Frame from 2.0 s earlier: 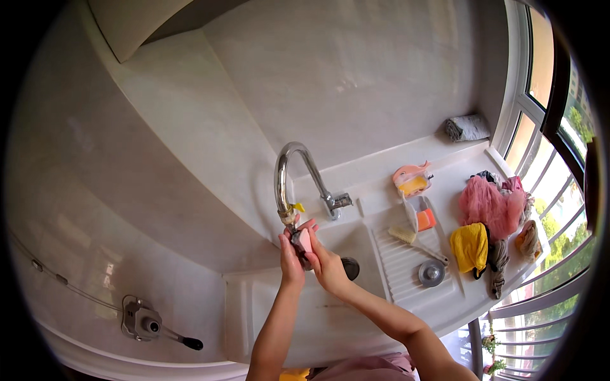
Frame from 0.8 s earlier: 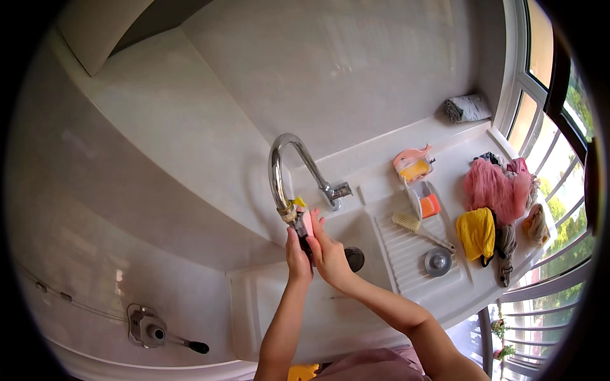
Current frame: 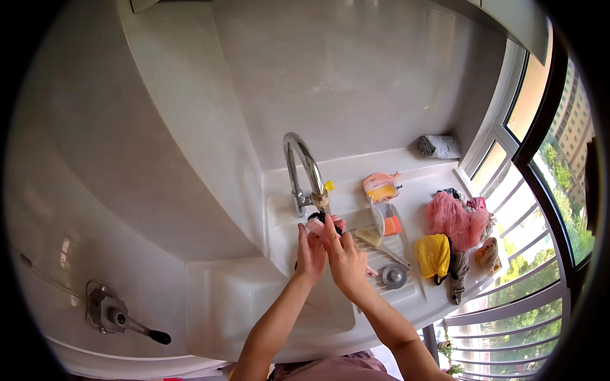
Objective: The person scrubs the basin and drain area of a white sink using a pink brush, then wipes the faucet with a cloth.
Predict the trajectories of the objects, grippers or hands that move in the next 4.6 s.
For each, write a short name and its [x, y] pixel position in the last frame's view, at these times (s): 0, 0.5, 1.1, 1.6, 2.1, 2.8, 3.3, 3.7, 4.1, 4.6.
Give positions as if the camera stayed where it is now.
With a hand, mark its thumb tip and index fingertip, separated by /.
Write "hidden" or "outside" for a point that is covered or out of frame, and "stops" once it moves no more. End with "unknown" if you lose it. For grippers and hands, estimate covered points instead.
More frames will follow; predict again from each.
pink scrub brush with black bristles: [318, 229] [330, 225] [329, 220] [290, 238] [277, 227] [274, 231] [276, 258] [288, 257] [293, 250] [297, 248]
chrome gooseneck faucet spout: [304, 154] [322, 150] [305, 158] [268, 164] [255, 160] [252, 161] [249, 160] [254, 163] [260, 162] [273, 167]
left hand: [298, 222]/[331, 215] [315, 217]/[347, 221] [302, 227]/[329, 224] [269, 235]/[285, 227] [261, 229]/[277, 224] [255, 227]/[268, 214] [254, 232]/[277, 224] [256, 237]/[282, 230] [260, 239]/[284, 234] [296, 267]/[300, 258]
right hand: [329, 240]/[330, 216] [335, 234]/[345, 209] [329, 232]/[343, 209] [290, 245]/[304, 222] [283, 229]/[285, 208] [279, 235]/[277, 214] [282, 267]/[285, 243] [292, 264]/[298, 240] [295, 267]/[299, 243] [303, 258]/[305, 235]

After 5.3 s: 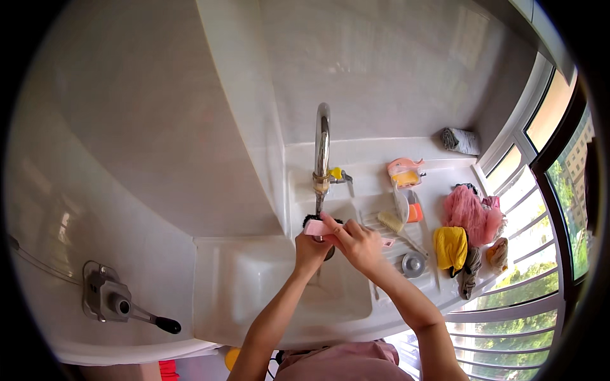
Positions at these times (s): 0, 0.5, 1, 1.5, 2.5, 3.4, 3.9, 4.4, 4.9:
pink scrub brush with black bristles: [319, 228] [315, 228] [330, 232] [365, 225] [330, 229] [316, 232] [316, 224] [308, 238] [319, 234]
chrome gooseneck faucet spout: [323, 136] [334, 133] [340, 131] [340, 131] [318, 135] [293, 122] [287, 119] [291, 119] [318, 131]
left hand: [333, 230]/[328, 228] [336, 229]/[331, 227] [339, 231]/[333, 230] [337, 231]/[327, 231] [307, 222]/[322, 214] [295, 211]/[314, 211] [288, 207]/[305, 206] [290, 208]/[314, 207] [297, 215]/[322, 215]
right hand: [331, 234]/[325, 213] [329, 235]/[317, 217] [342, 236]/[329, 222] [370, 232]/[364, 213] [335, 238]/[338, 216] [326, 238]/[330, 220] [321, 234]/[325, 214] [313, 250]/[320, 226] [337, 246]/[321, 225]

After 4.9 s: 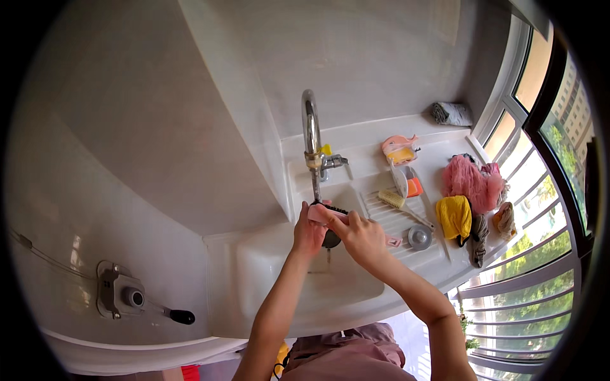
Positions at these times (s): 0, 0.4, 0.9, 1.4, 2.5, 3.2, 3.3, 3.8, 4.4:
pink scrub brush with black bristles: [322, 214] [324, 207] [321, 201] [317, 218] [336, 229] [318, 207] [320, 215] [306, 202] [304, 206]
chrome gooseneck faucet spout: [310, 119] [324, 113] [334, 108] [336, 108] [329, 113] [278, 120] [270, 121] [255, 123] [255, 113]
left hand: [300, 201]/[324, 199] [297, 204]/[326, 196] [297, 206]/[331, 194] [297, 206]/[332, 197] [296, 208]/[330, 205] [303, 204]/[306, 199] [288, 204]/[300, 198] [276, 205]/[288, 202] [277, 203]/[280, 192]
right hand: [341, 224]/[322, 204] [338, 224]/[319, 207] [340, 222]/[316, 202] [343, 225]/[313, 210] [350, 236]/[337, 221] [328, 212]/[323, 196] [331, 219]/[323, 201] [319, 210]/[310, 196] [315, 206]/[304, 196]

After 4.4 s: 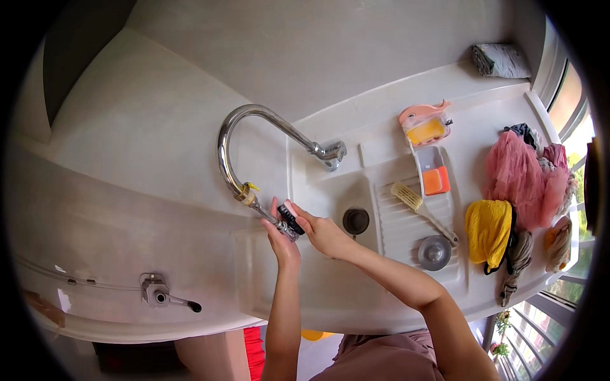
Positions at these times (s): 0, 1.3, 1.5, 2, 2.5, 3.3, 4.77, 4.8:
pink scrub brush with black bristles: [291, 215] [290, 221] [285, 220] [289, 220] [287, 221] [298, 220] [319, 219] [325, 218]
chrome gooseneck faucet spout: [226, 130] [232, 138] [228, 141] [234, 140] [234, 142] [235, 142] [249, 133] [256, 130]
left hand: [260, 217]/[273, 198] [262, 217]/[280, 200] [262, 220]/[277, 202] [305, 224]/[297, 218] [304, 227]/[296, 225] [307, 240]/[301, 232] [286, 218]/[322, 196] [290, 217]/[327, 194]
right hand: [299, 217]/[294, 202] [297, 229]/[298, 205] [293, 226]/[292, 205] [285, 214]/[278, 208] [290, 216]/[278, 209] [300, 216]/[287, 209] [331, 239]/[325, 216] [336, 236]/[329, 214]

